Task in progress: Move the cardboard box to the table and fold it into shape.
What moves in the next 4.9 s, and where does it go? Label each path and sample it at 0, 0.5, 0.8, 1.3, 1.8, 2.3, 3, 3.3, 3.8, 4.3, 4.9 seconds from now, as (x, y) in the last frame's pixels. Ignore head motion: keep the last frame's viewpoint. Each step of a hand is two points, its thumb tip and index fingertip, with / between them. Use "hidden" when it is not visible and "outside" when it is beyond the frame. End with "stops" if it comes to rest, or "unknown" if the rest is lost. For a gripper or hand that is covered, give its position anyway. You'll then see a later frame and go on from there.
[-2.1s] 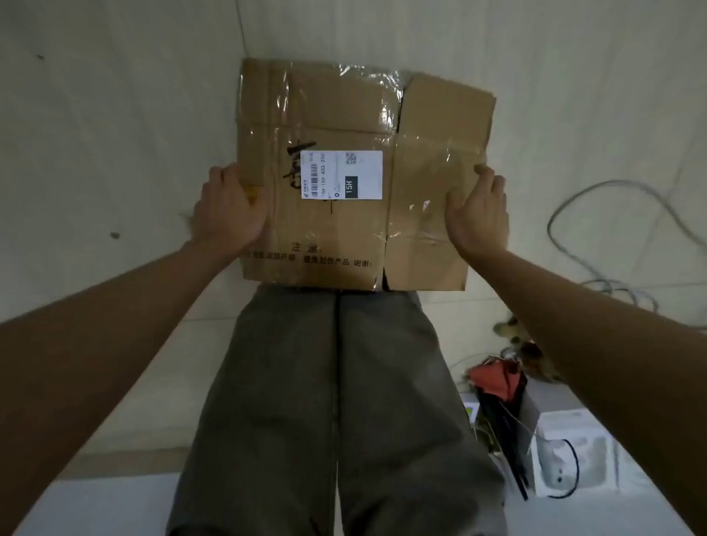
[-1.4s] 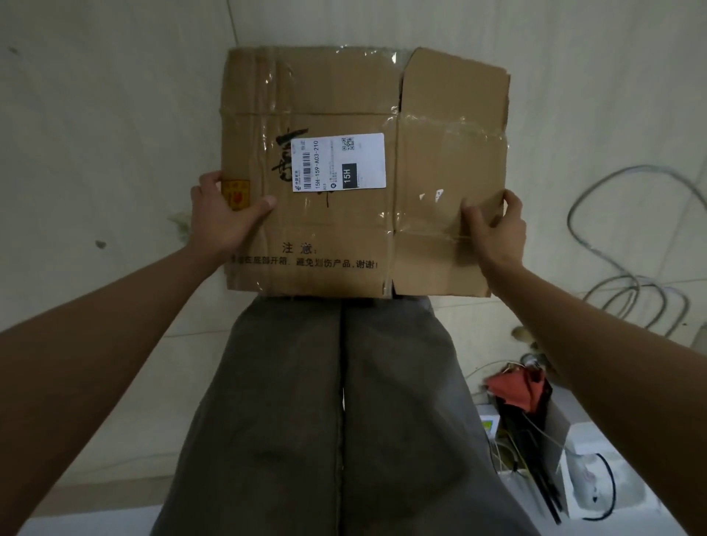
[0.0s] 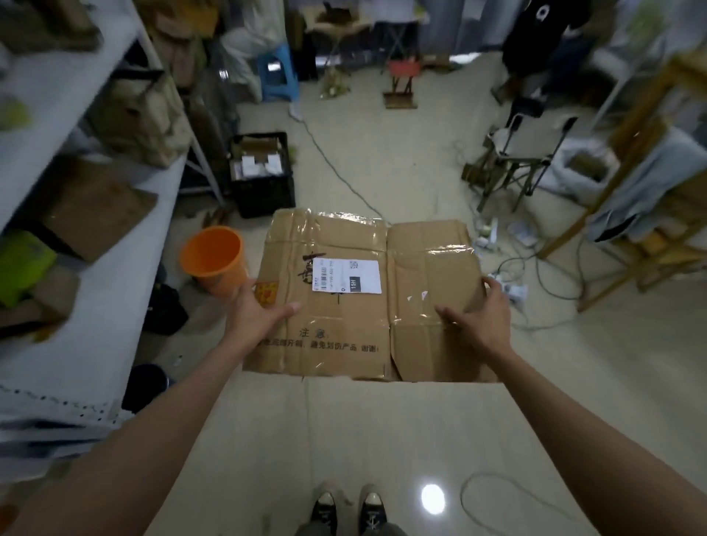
brown cardboard box with white shipping label: (370, 298) (397, 190) (386, 135) (361, 48) (381, 31) outside outside outside outside outside outside
left hand: (300, 303)/(262, 277) (315, 196)/(261, 167) (311, 147)/(264, 123) (303, 49)/(268, 34) (340, 27)/(315, 17) outside outside outside outside outside outside
right hand: (436, 307)/(481, 280) (479, 201)/(531, 170) (461, 146)/(511, 114) (417, 57)/(458, 37) (424, 38)/(456, 27) outside outside outside outside outside outside

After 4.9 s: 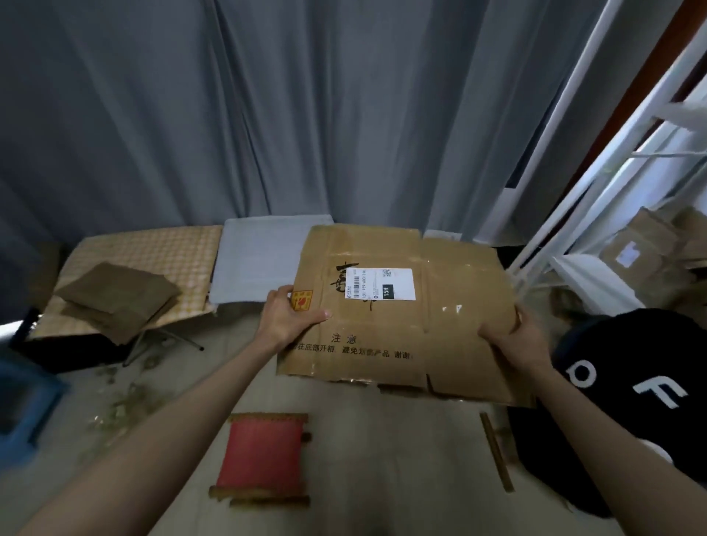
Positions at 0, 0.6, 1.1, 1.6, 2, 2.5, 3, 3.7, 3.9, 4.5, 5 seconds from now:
brown cardboard box with white shipping label: (404, 312) (334, 237) (304, 209) (272, 211) (260, 222) (257, 256) (259, 266) (250, 266) (250, 267) (252, 254) (244, 223)
left hand: (331, 310)/(296, 287) (283, 246)/(250, 243) (263, 217)/(234, 219) (237, 215)/(205, 224) (220, 225)/(198, 226) (225, 264)/(205, 262) (230, 269)/(218, 271) (251, 285)/(247, 269) (250, 277)/(249, 270) (238, 234)/(238, 233) (217, 199)/(218, 205)
right hand: (477, 329)/(512, 306) (380, 229)/(400, 214) (342, 202)/(358, 193) (305, 202)/(316, 197) (292, 221)/(311, 216) (284, 256)/(303, 248) (286, 265)/(303, 256) (288, 272)/(300, 267) (291, 280)/(295, 286) (284, 260)/(296, 260) (276, 225)/(279, 218)

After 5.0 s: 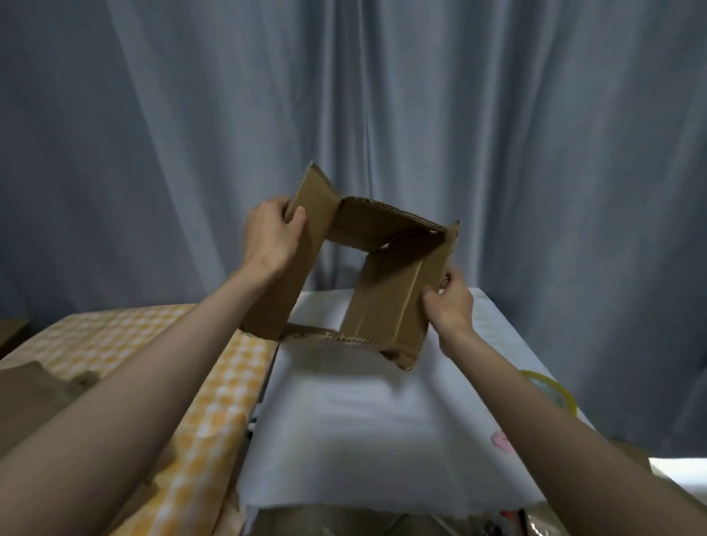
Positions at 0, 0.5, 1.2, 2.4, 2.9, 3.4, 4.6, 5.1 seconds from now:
brown cardboard box with white shipping label: (353, 276) (373, 309) (364, 339) (374, 339) (370, 341) (384, 340) (386, 348) (388, 347)
left hand: (297, 205)/(297, 223) (285, 204)/(276, 218) (304, 270)/(288, 278) (354, 295)/(308, 227) (356, 285)/(318, 234) (378, 307)/(338, 271) (352, 220)/(351, 246) (380, 278)/(363, 280)
right hand: (429, 285)/(435, 269) (464, 229)/(464, 238) (410, 269)/(440, 286) (393, 292)/(426, 278) (388, 304)/(430, 294) (417, 290)/(468, 242) (386, 276)/(400, 267) (384, 275)/(400, 275)

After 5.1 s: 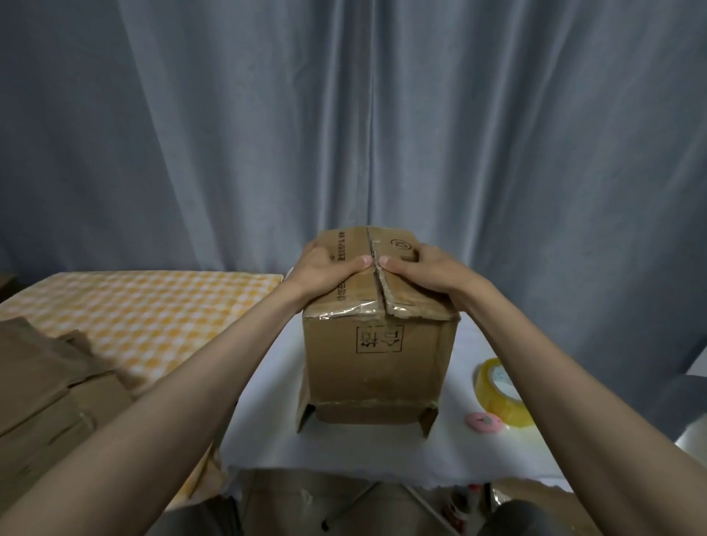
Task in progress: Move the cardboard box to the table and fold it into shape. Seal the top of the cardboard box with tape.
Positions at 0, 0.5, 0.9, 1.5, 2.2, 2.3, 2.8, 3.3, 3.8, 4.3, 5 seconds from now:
brown cardboard box with white shipping label: (376, 326) (360, 334) (363, 339) (361, 360) (363, 359) (360, 357) (348, 363) (340, 362) (339, 360) (344, 364) (345, 354)
yellowish roll of packing tape: (504, 391) (504, 391) (504, 391) (504, 391) (504, 389) (505, 388) (457, 329) (352, 277) (324, 286) (334, 285) (338, 234)
left hand: (374, 258)/(356, 258) (369, 272)/(353, 266) (378, 279)/(354, 266) (359, 313)/(334, 280) (387, 371)/(371, 297) (386, 368)/(366, 297) (353, 391)/(369, 308) (382, 373)/(373, 307) (380, 261)/(389, 253) (384, 272)/(388, 267) (364, 202)/(359, 187)
right hand: (378, 255)/(393, 256) (373, 278)/(384, 279) (382, 291)/(388, 291) (367, 309)/(386, 287) (505, 407)/(509, 396) (512, 408)/(508, 401) (472, 338)/(469, 334) (394, 305)/(391, 285) (380, 310)/(377, 289) (380, 308)/(379, 285) (388, 223)/(393, 246)

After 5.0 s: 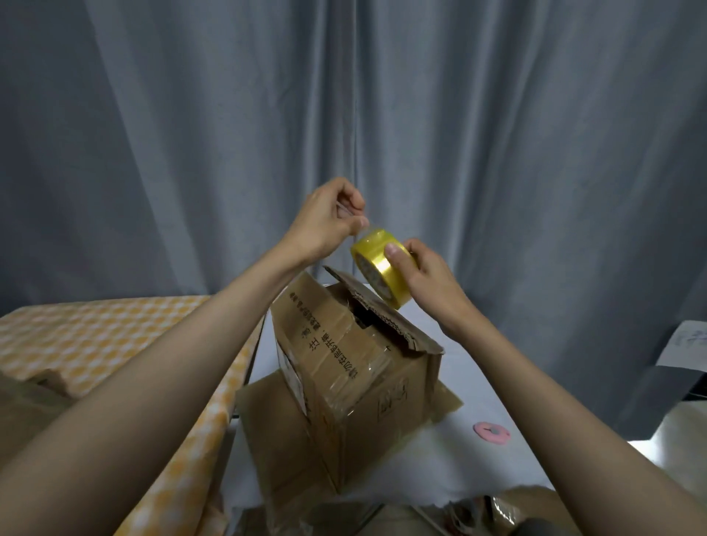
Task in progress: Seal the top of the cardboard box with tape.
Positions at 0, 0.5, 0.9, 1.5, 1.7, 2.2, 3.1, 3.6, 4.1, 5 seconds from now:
brown cardboard box with white shipping label: (353, 374) (353, 374) (353, 374) (341, 377) (341, 378) (349, 381) (331, 384) (344, 381) stops
yellowish roll of packing tape: (383, 269) (363, 274) (373, 310) (364, 298) (364, 298) (379, 297) (346, 310) (337, 302) (342, 298) (342, 299)
left hand: (361, 222)/(357, 208) (299, 194)/(294, 183) (319, 242)/(318, 233) (318, 270)/(316, 265) (324, 274)/(322, 270) (314, 278)/(315, 281) (291, 268)/(289, 260) (299, 289)/(298, 282) (296, 286)/(298, 281) (306, 305)/(301, 280)
right hand: (387, 243)/(392, 264) (350, 224)/(365, 251) (353, 270)/(374, 283) (365, 304)/(378, 309) (367, 305)/(380, 311) (386, 293)/(394, 298) (358, 307)/(367, 285) (351, 310)/(363, 293) (357, 299)/(371, 296) (352, 317)/(375, 294)

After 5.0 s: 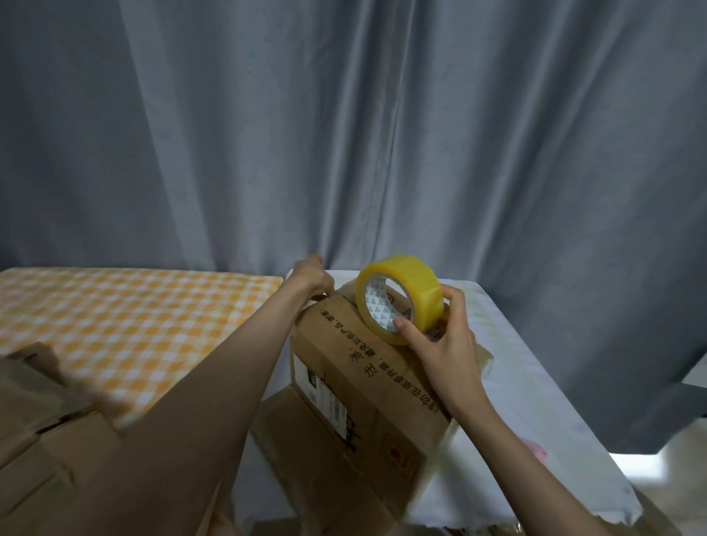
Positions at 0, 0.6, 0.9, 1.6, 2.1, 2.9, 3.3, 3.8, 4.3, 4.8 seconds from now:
brown cardboard box with white shipping label: (373, 387) (371, 390) (370, 391) (377, 388) (380, 392) (384, 390) (385, 387) (389, 366) (381, 339) (385, 339)
yellowish roll of packing tape: (399, 300) (399, 296) (404, 298) (453, 329) (447, 329) (530, 439) (501, 462) (477, 413) (428, 398) (441, 428)
left hand: (329, 295)/(324, 266) (323, 289)/(349, 281) (334, 302)/(357, 278) (344, 313)/(362, 288) (368, 322)/(390, 301) (373, 332)/(400, 311) (379, 332)/(401, 312) (446, 331)/(413, 298) (409, 311)/(389, 285) (412, 314)/(391, 285)
right hand: (395, 317)/(423, 293) (398, 317)/(421, 305) (407, 310)/(423, 290) (448, 302)/(460, 303) (442, 337)/(463, 322) (517, 418)/(535, 419) (485, 444)/(506, 433) (468, 403)/(488, 393) (428, 377)/(428, 382) (431, 385)/(436, 406)

